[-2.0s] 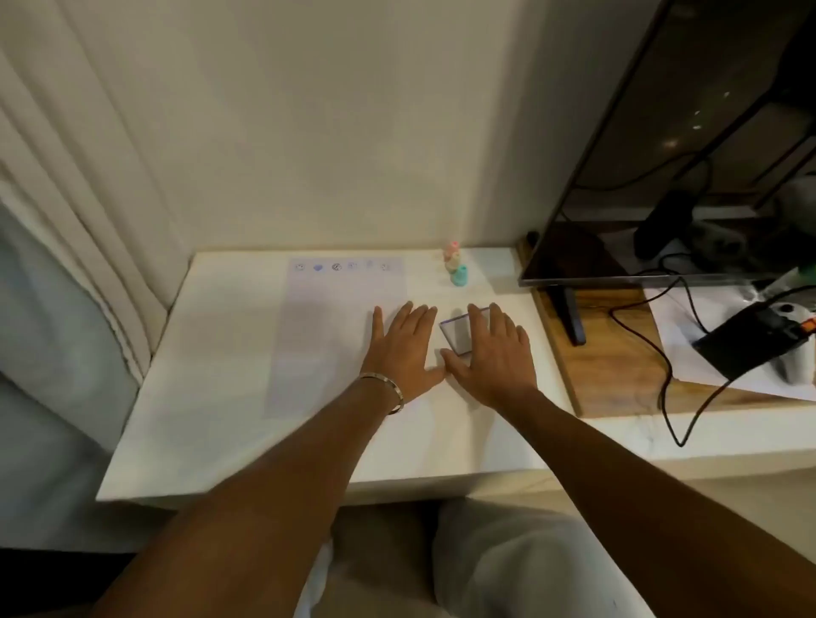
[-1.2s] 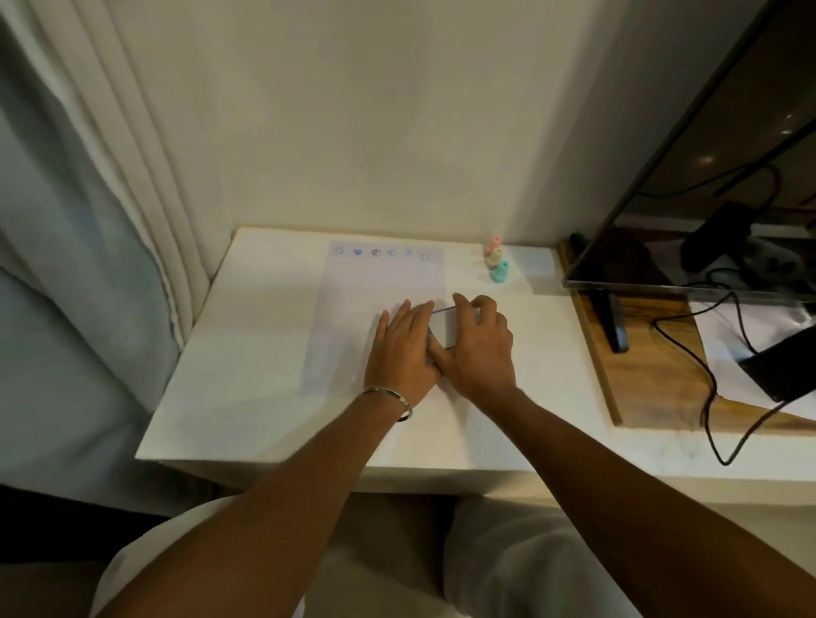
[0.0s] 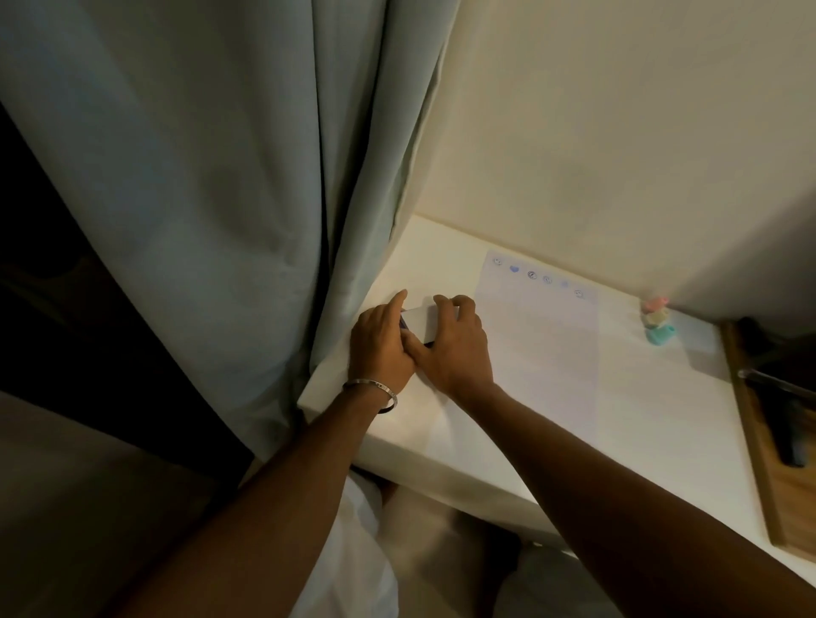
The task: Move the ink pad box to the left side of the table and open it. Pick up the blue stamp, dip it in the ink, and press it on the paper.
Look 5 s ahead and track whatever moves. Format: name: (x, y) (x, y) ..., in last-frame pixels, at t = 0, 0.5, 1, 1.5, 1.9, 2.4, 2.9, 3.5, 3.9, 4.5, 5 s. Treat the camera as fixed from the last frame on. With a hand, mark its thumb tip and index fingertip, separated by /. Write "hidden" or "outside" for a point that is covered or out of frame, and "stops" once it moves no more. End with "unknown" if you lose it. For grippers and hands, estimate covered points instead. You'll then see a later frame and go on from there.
blue stamp: (660, 334) (660, 334) (660, 334) (660, 334) (660, 334) (660, 334) (660, 334) (660, 334) (660, 334) (659, 335) (616, 345)
left hand: (414, 339)/(401, 293) (412, 331)/(405, 304) (406, 305)/(396, 308) (403, 300)/(383, 276) (403, 297)/(383, 280) (403, 301)/(380, 289) (400, 296)/(378, 285) (503, 316)/(491, 291) (593, 342)/(586, 316) (641, 352)/(633, 328) (618, 358)/(607, 325)
right hand: (401, 328)/(438, 298) (407, 316)/(436, 331) (426, 308)/(458, 278) (407, 352)/(459, 311) (408, 350)/(457, 312) (409, 349)/(460, 312) (410, 350)/(458, 314) (522, 348)/(545, 324) (634, 351)/(656, 337) (659, 338)/(666, 324) (618, 339)/(627, 335)

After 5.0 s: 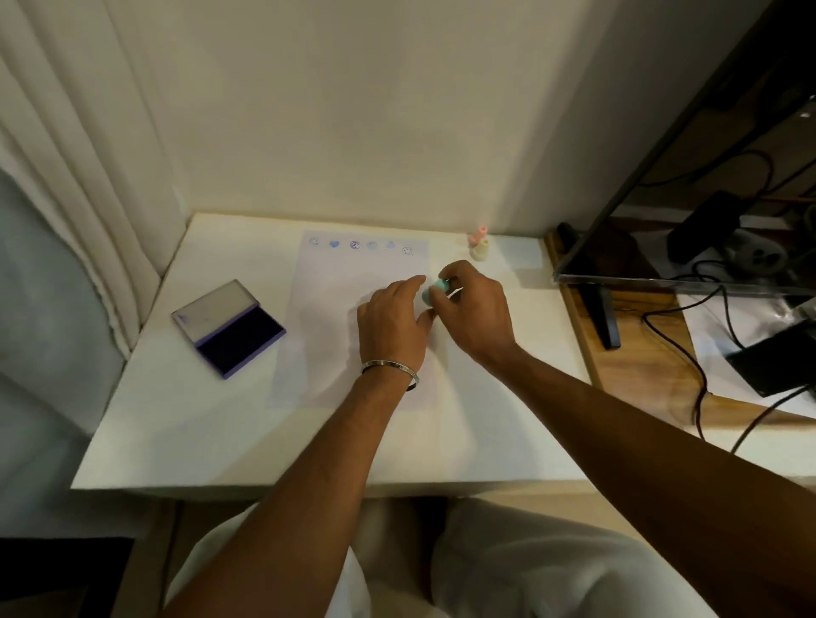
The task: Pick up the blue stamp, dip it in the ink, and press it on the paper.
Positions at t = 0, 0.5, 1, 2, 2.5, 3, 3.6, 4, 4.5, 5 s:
blue stamp: (435, 292) (328, 327) (245, 325) (214, 343) (226, 318) (317, 248) (308, 243) (307, 251) (332, 243) (342, 279)
left hand: (435, 305)/(419, 275) (337, 337)/(321, 320) (197, 305)/(204, 315) (158, 294)/(159, 319) (167, 281)/(182, 295) (285, 258)/(282, 271) (386, 349)/(354, 308) (391, 355)/(359, 313) (387, 332)/(355, 304) (341, 307)/(326, 292)
right hand: (430, 286)/(440, 279) (325, 320)/(329, 318) (241, 322)/(238, 312) (208, 339)/(202, 333) (223, 319)/(220, 312) (313, 245)/(314, 234) (308, 239)/(311, 226) (306, 243)/(309, 233) (330, 240)/(337, 228) (340, 277)/(345, 259)

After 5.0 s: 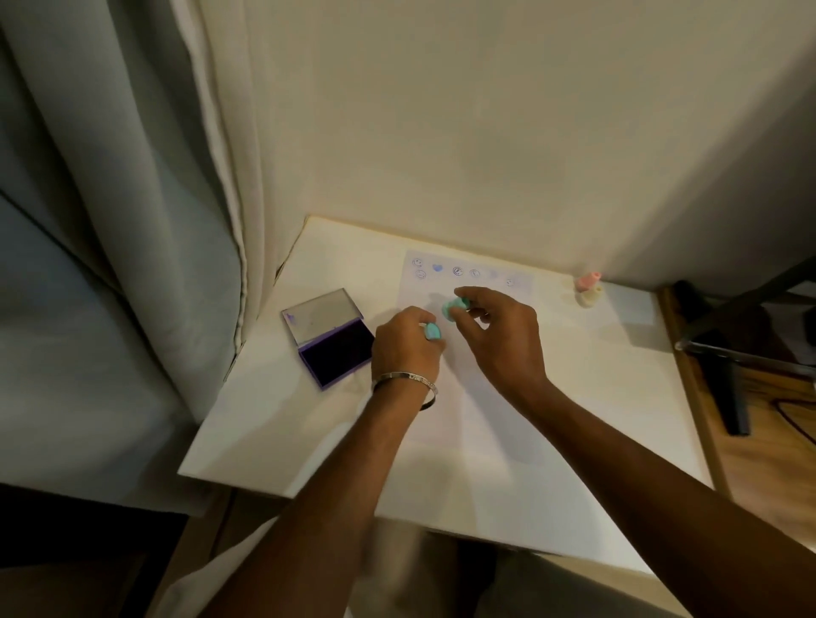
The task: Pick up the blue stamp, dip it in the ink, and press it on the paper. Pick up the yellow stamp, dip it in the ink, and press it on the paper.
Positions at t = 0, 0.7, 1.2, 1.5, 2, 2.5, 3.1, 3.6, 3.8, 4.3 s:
blue stamp: (455, 308) (444, 327) (484, 321) (562, 326) (595, 322) (582, 327) stops
yellow stamp: (589, 296) (589, 296) (589, 296) (589, 296) (589, 296) (590, 295) (546, 290) (401, 304) (366, 298) (342, 344)
left hand: (448, 336)/(432, 318) (459, 329)/(442, 316) (462, 340)/(447, 319) (468, 331)/(459, 327) (497, 334)/(491, 330) (486, 323)/(483, 322) (468, 329)/(474, 329) (391, 307)/(407, 306) (348, 289)/(362, 290) (276, 271)/(300, 282)
right hand: (455, 306)/(460, 288) (446, 323)/(448, 310) (487, 320)/(492, 301) (563, 325)/(563, 310) (580, 318)/(595, 303) (595, 284)/(596, 281) (552, 282)/(558, 274) (398, 302)/(399, 293) (363, 293)/(364, 286) (338, 341)/(334, 339)

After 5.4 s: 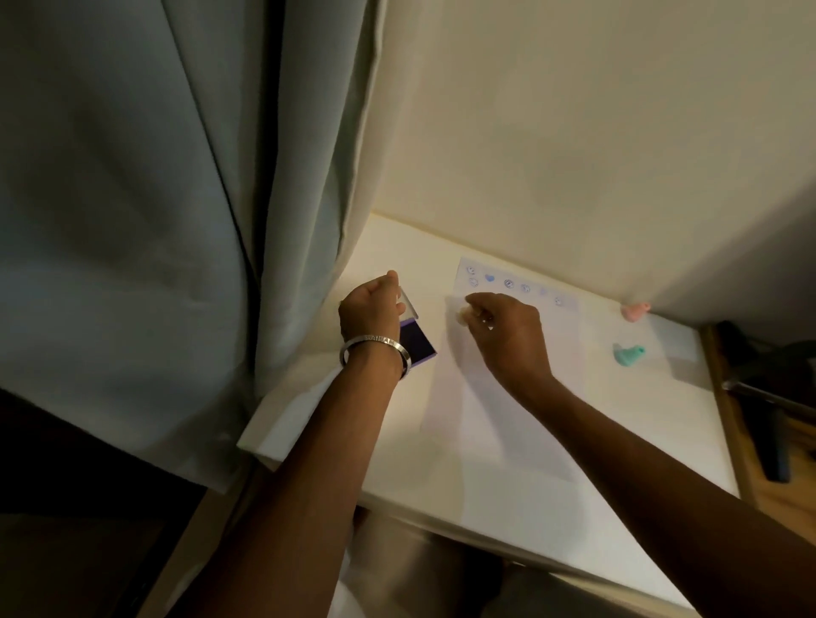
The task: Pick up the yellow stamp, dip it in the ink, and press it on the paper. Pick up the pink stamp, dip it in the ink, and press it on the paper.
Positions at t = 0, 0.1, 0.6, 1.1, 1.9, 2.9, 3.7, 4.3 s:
yellow stamp: (467, 315) (483, 307) (495, 283) (493, 286) (538, 330) (557, 349) (612, 335) (626, 341)
left hand: (394, 275)/(406, 286) (413, 279)/(423, 293) (510, 399)/(502, 375) (516, 392)/(503, 369) (518, 343)/(516, 331) (545, 346)/(549, 337) (550, 347)/(551, 342) (536, 328)/(538, 332)
right hand: (469, 309)/(467, 299) (490, 305)/(484, 310) (504, 281)/(512, 300) (498, 281)/(498, 296) (543, 323)/(539, 314) (559, 344)/(554, 346) (612, 334)/(608, 327) (623, 335)/(623, 330)

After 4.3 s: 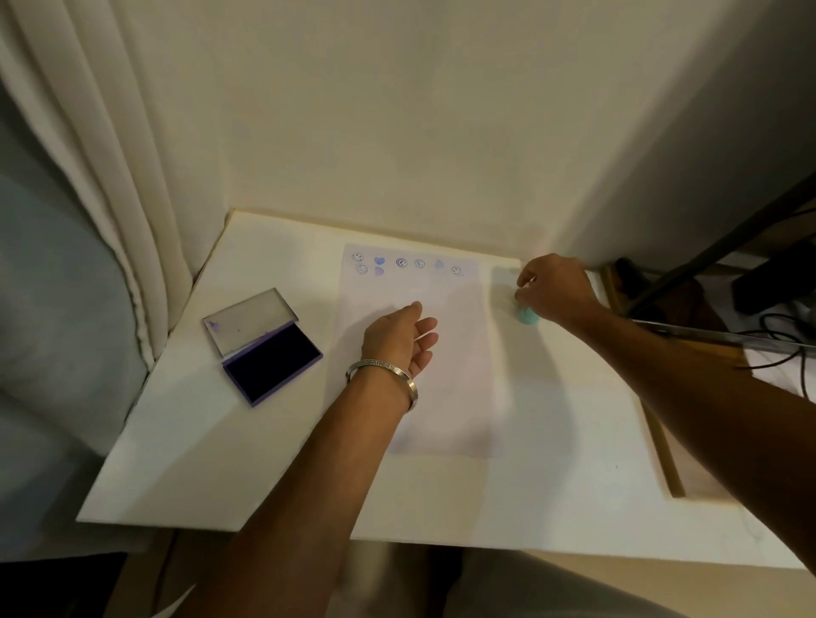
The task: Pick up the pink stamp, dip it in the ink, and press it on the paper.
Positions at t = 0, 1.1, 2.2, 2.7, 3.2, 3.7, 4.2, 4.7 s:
pink stamp: hidden (520, 253) (291, 336) (246, 335) (258, 349) (394, 281) (394, 269) (390, 272)
left hand: (418, 305)/(421, 309) (429, 306)/(431, 308) (225, 265)/(243, 268) (180, 272)/(206, 278) (208, 275)/(232, 283) (268, 268)/(289, 280) (351, 282)/(370, 298) (361, 295)/(373, 313)
right hand: (521, 292)/(521, 287) (526, 244)/(530, 241) (294, 327)/(299, 330) (242, 328)/(257, 325) (255, 336)/(265, 340) (403, 275)/(410, 291) (402, 256)/(404, 262) (397, 261)/(404, 266)

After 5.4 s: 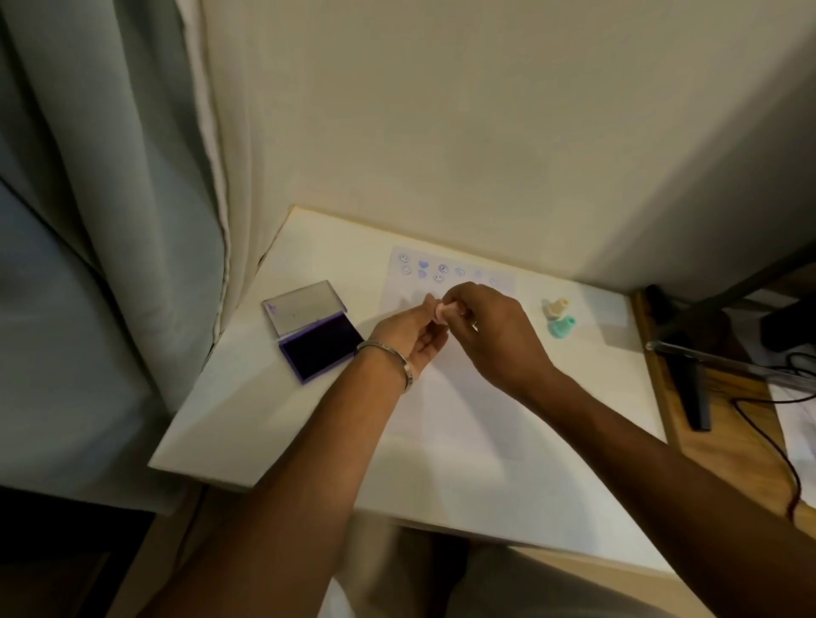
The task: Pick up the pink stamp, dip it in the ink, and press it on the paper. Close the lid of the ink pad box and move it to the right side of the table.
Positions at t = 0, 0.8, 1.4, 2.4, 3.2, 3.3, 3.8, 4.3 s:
pink stamp: (444, 312) (472, 319) (478, 314) (544, 291) stops
left hand: (442, 299)/(448, 305) (468, 304)/(478, 314) (464, 302)/(476, 314) (441, 303)/(458, 307) (277, 283)/(281, 278) (273, 289)/(268, 278) (267, 310)/(266, 285) (265, 303)/(256, 283)
right hand: (446, 307)/(442, 314) (475, 315)/(472, 317) (482, 308)/(481, 311) (548, 284)/(550, 286) (380, 295)/(386, 279) (344, 313)/(350, 277) (329, 285)/(319, 268) (334, 288)/(321, 267)

